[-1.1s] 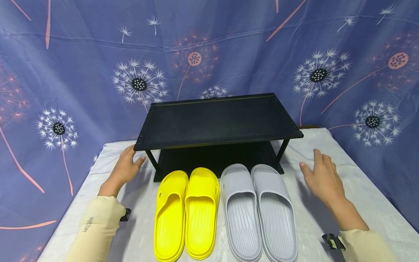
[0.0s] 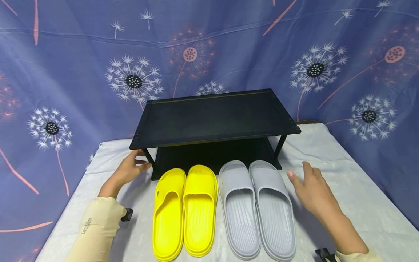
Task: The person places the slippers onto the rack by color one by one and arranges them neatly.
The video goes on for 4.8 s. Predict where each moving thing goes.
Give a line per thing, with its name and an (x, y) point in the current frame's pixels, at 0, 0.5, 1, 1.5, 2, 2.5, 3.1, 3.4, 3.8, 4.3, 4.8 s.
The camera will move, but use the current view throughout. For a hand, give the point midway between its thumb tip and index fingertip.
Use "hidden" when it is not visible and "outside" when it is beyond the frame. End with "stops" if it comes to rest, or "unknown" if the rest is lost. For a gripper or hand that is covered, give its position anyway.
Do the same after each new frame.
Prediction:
gray slipper: (273, 207) (273, 207) (273, 207) (273, 207) (273, 207) (273, 207) (273, 207) (272, 207) (272, 208) (274, 208) (281, 204)
right hand: (302, 167) (298, 181) (297, 197) (291, 215) (288, 225) (285, 230) (284, 230) (284, 229) (286, 232) (289, 232) (297, 228)

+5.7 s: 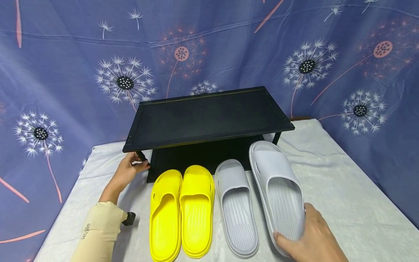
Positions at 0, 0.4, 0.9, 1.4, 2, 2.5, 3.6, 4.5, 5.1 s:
gray slipper: (278, 194) (279, 193) (282, 192) (282, 185) (278, 171) (271, 157) (261, 135) (257, 121) (253, 117)
right hand: (296, 221) (298, 223) (301, 223) (302, 215) (295, 200) (289, 181) (279, 157) (275, 138) (272, 134)

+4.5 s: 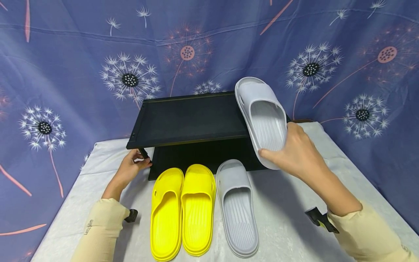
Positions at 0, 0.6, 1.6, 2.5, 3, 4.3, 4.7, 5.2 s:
gray slipper: (262, 122) (258, 118) (254, 116) stops
right hand: (279, 139) (276, 135) (270, 127) (267, 127) (271, 122) (278, 141) (277, 146) (272, 161)

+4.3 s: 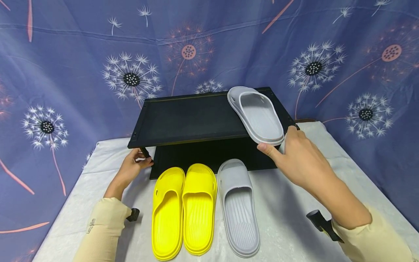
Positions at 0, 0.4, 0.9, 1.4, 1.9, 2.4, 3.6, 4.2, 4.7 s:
right hand: (279, 141) (279, 145) (274, 161) (270, 175) (265, 188) (260, 203) (253, 227) (250, 234) (247, 237)

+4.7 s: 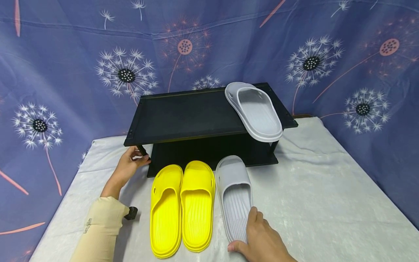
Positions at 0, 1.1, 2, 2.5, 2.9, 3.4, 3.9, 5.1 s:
gray slipper: (235, 202) (236, 202) (238, 201) (238, 200) (237, 200) (236, 199) (232, 198) (229, 194)
right hand: (246, 233) (248, 229) (251, 228) (251, 227) (252, 228) (251, 229) stops

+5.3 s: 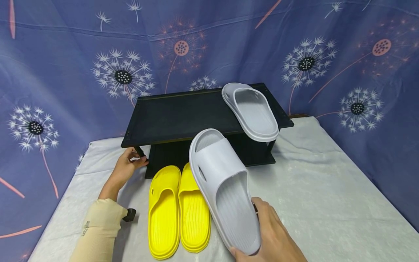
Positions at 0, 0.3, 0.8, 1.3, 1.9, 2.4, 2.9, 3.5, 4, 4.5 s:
gray slipper: (225, 190) (223, 182) (226, 160) (226, 144) (224, 131) (221, 123) (218, 119) (214, 112) (209, 110) (209, 110)
right hand: (244, 224) (242, 216) (246, 195) (246, 177) (241, 158) (239, 148) (236, 140) (230, 130) (224, 127) (221, 127)

